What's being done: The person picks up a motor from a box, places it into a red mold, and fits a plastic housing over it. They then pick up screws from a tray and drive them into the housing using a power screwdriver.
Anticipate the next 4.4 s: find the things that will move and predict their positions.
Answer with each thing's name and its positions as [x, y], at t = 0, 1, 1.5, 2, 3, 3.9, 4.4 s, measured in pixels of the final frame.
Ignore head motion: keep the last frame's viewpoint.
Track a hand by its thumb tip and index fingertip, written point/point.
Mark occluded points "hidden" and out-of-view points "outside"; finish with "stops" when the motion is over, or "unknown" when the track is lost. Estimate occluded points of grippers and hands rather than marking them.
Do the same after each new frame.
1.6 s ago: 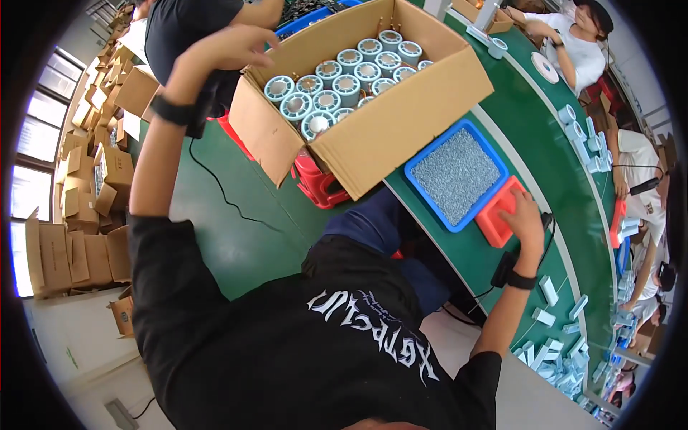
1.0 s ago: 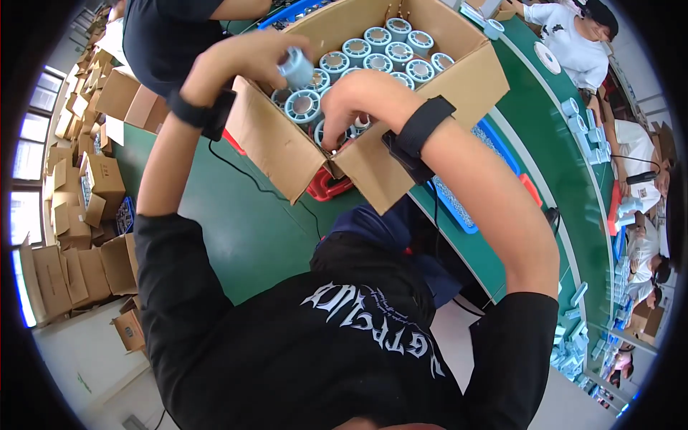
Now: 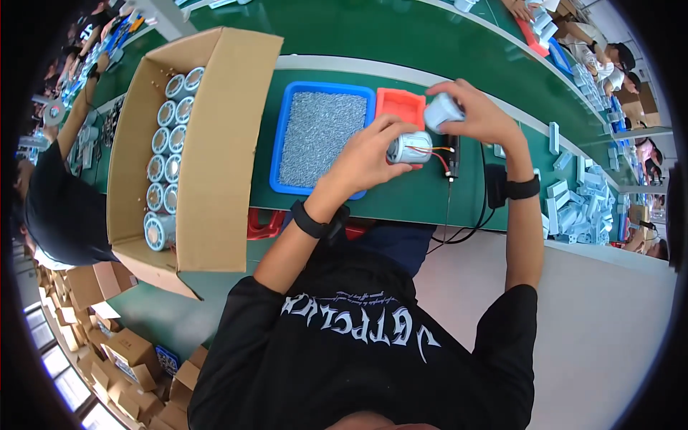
light blue cylindrical motor: [443, 113] [401, 116] [412, 112] [412, 112] [412, 112] [395, 119] [398, 115]
light blue plastic housing: [501, 150] [501, 150] [501, 150] [502, 144] [437, 99] [404, 105] [418, 106]
left hand: [405, 167]/[412, 129] [389, 177]/[395, 144] [384, 178]/[391, 144] [382, 121]/[386, 99] [406, 122]/[411, 112] [397, 135]/[392, 110] [400, 134]/[398, 108]
right hand: [446, 126]/[433, 89] [408, 138]/[402, 107] [440, 132]/[440, 103] [504, 155]/[505, 139] [425, 118]/[438, 83] [405, 127]/[409, 101] [408, 128]/[411, 106]

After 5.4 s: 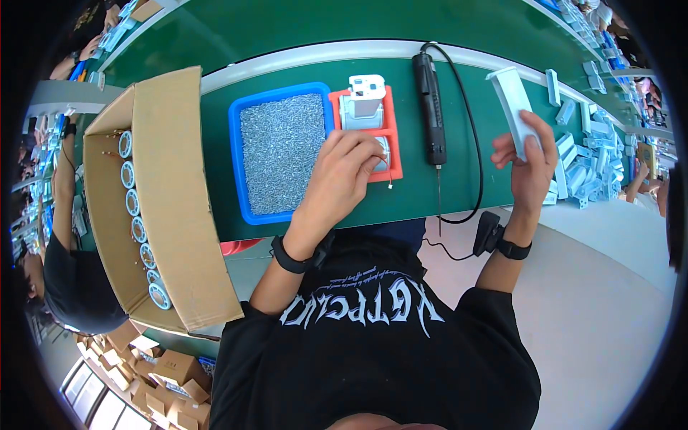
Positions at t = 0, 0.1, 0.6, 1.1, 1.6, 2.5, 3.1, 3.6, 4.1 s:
light blue cylindrical motor: [378, 154] [378, 154] [378, 154] [378, 154] [355, 157] stops
light blue plastic housing: [515, 112] [500, 122] [427, 165] [409, 159] [381, 157] [346, 164] [373, 155] stops
black power screwdriver: [429, 109] [429, 109] [429, 109] [429, 109] [429, 109] [429, 109] [431, 107] [609, 171] [611, 170]
left hand: [373, 161]/[379, 153] [372, 159]/[377, 153] [377, 153]/[376, 149] [374, 163]/[374, 155] [365, 170]/[359, 139] [372, 175]/[361, 142] [319, 185]/[315, 163] [300, 164]/[305, 158] [298, 167]/[302, 159]
right hand: [520, 136]/[519, 111] [520, 149]/[508, 111] [437, 197]/[451, 135] [408, 191]/[426, 138] [378, 176]/[383, 140] [375, 168]/[368, 145] [429, 104]/[447, 80] unknown

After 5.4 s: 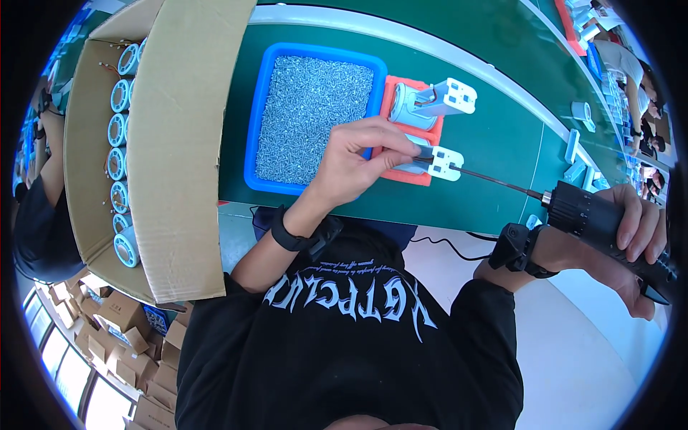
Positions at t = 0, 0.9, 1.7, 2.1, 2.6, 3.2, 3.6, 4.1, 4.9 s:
black power screwdriver: [611, 231] [575, 254] [567, 252] [571, 243] [591, 249] [604, 237] [582, 240] [572, 240] [573, 220]
left hand: [404, 155]/[415, 151] [347, 164]/[352, 153] [381, 149]/[387, 145] [403, 157]/[411, 148] [404, 153]/[411, 146] [404, 159]/[419, 155] [349, 151]/[353, 145] [354, 147]/[355, 144] [398, 147]/[402, 138]
right hand: [639, 325]/[645, 263] [572, 381]/[613, 307] [562, 382]/[588, 299] [579, 371]/[626, 282] [606, 357]/[654, 288] [631, 336]/[666, 269] [581, 377]/[641, 298] [570, 382]/[636, 304] [593, 348]/[591, 247]

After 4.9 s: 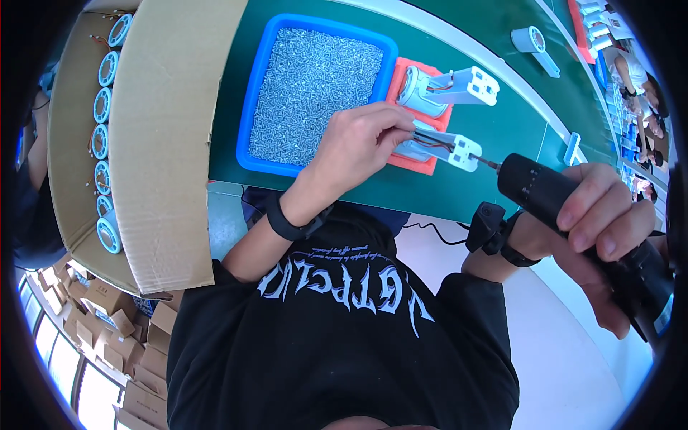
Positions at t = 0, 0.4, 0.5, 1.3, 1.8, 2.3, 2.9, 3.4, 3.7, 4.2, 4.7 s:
black power screwdriver: [586, 228] [602, 239] [599, 241] [596, 256] [584, 261] [575, 267] [598, 258] [649, 215] [643, 198] [629, 179] [619, 183]
left hand: [404, 133]/[410, 124] [404, 134]/[410, 127] [405, 134]/[410, 128] [408, 146]/[412, 132] [345, 135]/[347, 126] [385, 122]/[389, 114] [406, 134]/[416, 131] [408, 84]/[416, 81] [437, 87]/[444, 81] [436, 96]/[449, 90] [351, 128]/[352, 123]
right hand: [593, 354]/[604, 257] [607, 352]/[626, 288] [605, 353]/[628, 287] unknown

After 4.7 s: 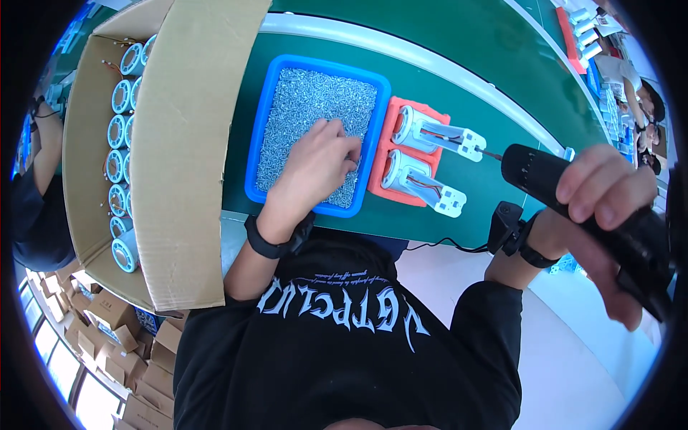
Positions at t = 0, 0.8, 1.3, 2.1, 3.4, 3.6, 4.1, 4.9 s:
black power screwdriver: [589, 210] [592, 209] [593, 198] [588, 199] [613, 210] [609, 212] [590, 224] [592, 191]
left hand: [348, 163]/[350, 158] [352, 164]/[354, 161] [357, 163]/[356, 162] [426, 132]/[434, 121] [426, 146]/[432, 134] [418, 145]/[425, 129] [353, 164]/[351, 159] [352, 157]/[348, 156]
right hand: [583, 361]/[601, 223] [598, 362]/[660, 235] [604, 349]/[612, 238] [611, 343]/[598, 222] unknown

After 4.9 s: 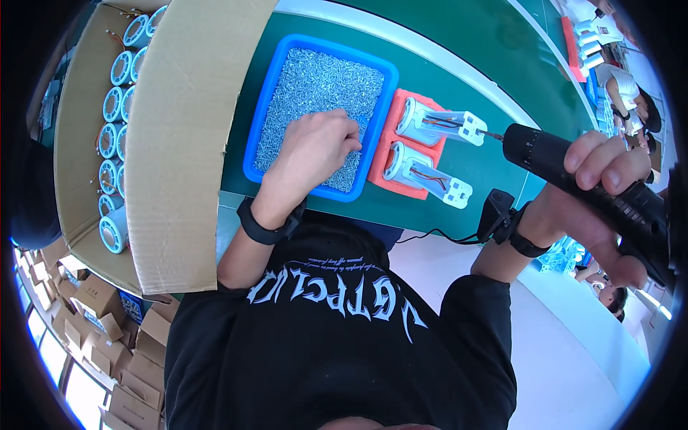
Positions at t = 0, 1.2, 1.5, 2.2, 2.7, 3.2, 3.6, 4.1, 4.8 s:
light blue cylindrical motor: [405, 166] [405, 166] [405, 166] [405, 166] [405, 166] [405, 166] [416, 173] [421, 108] outside
light blue cylindrical motor: [418, 123] [418, 123] [418, 123] [423, 131] [424, 130] [421, 133] [432, 133] [443, 68] outside
light blue plastic housing: [456, 126] [456, 126] [456, 126] [452, 143] [452, 145] [449, 149] [463, 127] [411, 21] outside
light blue plastic housing: [442, 186] [442, 186] [442, 186] [442, 186] [442, 186] [442, 186] [453, 187] [417, 59] outside
black power screwdriver: [591, 183] [600, 205] [605, 213] [587, 216] [573, 207] [617, 273] [542, 162] [441, 143] [454, 150]
left hand: [353, 141]/[349, 140] [418, 116]/[428, 108] [426, 130]/[437, 121] [419, 144]/[436, 117] [416, 142]/[435, 118] [418, 146]/[436, 123] [412, 168]/[433, 132] [413, 81]/[409, 40] outside
right hand: [612, 315]/[614, 191] [617, 321]/[625, 235] [631, 309]/[634, 238] [594, 346]/[607, 252] [589, 325]/[623, 244] unknown

